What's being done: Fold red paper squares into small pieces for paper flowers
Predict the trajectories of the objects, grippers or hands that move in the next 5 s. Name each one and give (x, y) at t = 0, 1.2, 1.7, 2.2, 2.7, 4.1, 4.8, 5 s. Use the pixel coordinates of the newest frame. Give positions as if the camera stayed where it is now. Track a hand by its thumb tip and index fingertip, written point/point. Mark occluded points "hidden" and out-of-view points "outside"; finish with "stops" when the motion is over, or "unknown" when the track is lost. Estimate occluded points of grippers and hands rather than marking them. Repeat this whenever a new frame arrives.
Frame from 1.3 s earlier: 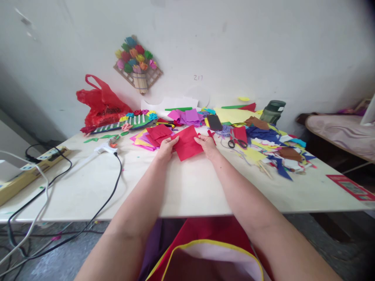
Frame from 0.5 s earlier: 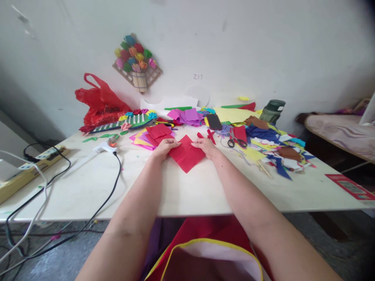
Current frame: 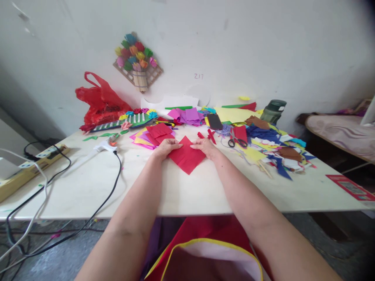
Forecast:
red paper square: (187, 155) (187, 155) (186, 155) (187, 154) (187, 155) (186, 156) (184, 145) (187, 145)
left hand: (183, 146)/(180, 146) (180, 145)/(181, 142) (179, 145)/(180, 143) (182, 145)/(181, 141) (183, 146)/(184, 140) (185, 145)/(180, 148) (181, 137)/(177, 141) (183, 139)/(178, 143)

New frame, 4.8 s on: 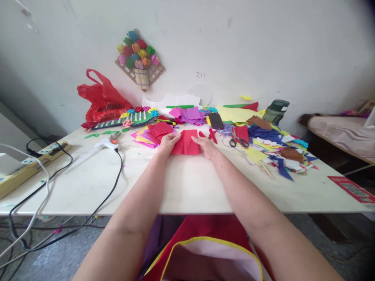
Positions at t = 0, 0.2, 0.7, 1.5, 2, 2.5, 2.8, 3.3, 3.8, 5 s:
red paper square: (186, 144) (188, 144) (186, 148) (187, 148) (188, 148) (187, 149) (187, 149) (187, 149) (187, 151) (189, 156)

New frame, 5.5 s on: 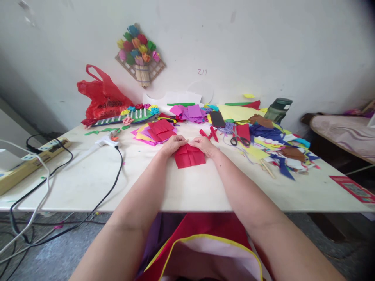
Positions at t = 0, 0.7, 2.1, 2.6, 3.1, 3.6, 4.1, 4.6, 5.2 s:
red paper square: (190, 155) (187, 150) (190, 145) (191, 152) (191, 146) stops
left hand: (189, 142)/(185, 144) (185, 136)/(181, 140) (184, 132)/(181, 137) (188, 138)/(185, 142) (187, 136)/(184, 141) (186, 136)/(183, 140) stops
right hand: (189, 143)/(195, 147) (190, 144)/(193, 144) (195, 136)/(198, 133) (192, 142)/(192, 136) (191, 140)/(192, 138) (191, 140)/(192, 138) (192, 140)/(191, 139) (191, 141)/(189, 136) (194, 143)/(188, 140)

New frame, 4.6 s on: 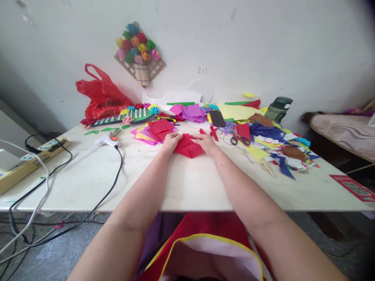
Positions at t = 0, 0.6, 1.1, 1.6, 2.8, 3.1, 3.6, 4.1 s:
red paper square: (189, 145) (189, 147) (189, 147) (190, 147) (190, 151) (190, 151) (190, 150) (185, 137)
left hand: (184, 136)/(181, 139) (183, 136)/(181, 138) (186, 136)/(182, 140) (188, 136)/(185, 140) (191, 139)/(187, 141) (189, 137)/(185, 140) (188, 136)/(184, 141) (175, 127)/(174, 135)

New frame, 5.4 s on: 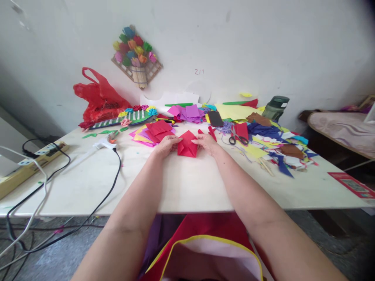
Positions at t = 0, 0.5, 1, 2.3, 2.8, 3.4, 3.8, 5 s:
left hand: (183, 140)/(180, 142) (183, 140)/(181, 142) (182, 143)/(183, 143) (178, 141)/(179, 138) (178, 140)/(179, 138) (178, 139)/(180, 136) (182, 140)/(182, 137) (184, 140)/(183, 134)
right hand: (192, 141)/(195, 141) (191, 141)/(194, 142) (191, 142)/(194, 142) (191, 141)/(188, 137) (193, 142)/(188, 138) (194, 142)/(189, 141) (190, 142)/(189, 141) (190, 138)/(194, 143)

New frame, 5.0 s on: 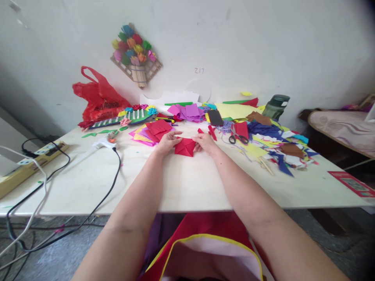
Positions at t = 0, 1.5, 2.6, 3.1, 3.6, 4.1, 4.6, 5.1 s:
red paper square: (185, 148) (189, 151) (186, 149) (186, 142) (185, 144) (185, 139) (185, 141) (185, 142)
left hand: (184, 140)/(183, 134) (185, 140)/(184, 142) (185, 139)/(181, 141) (183, 135)/(179, 138) (184, 135)/(181, 140) (183, 133)/(181, 137) (186, 141)/(186, 139) (184, 137)/(186, 139)

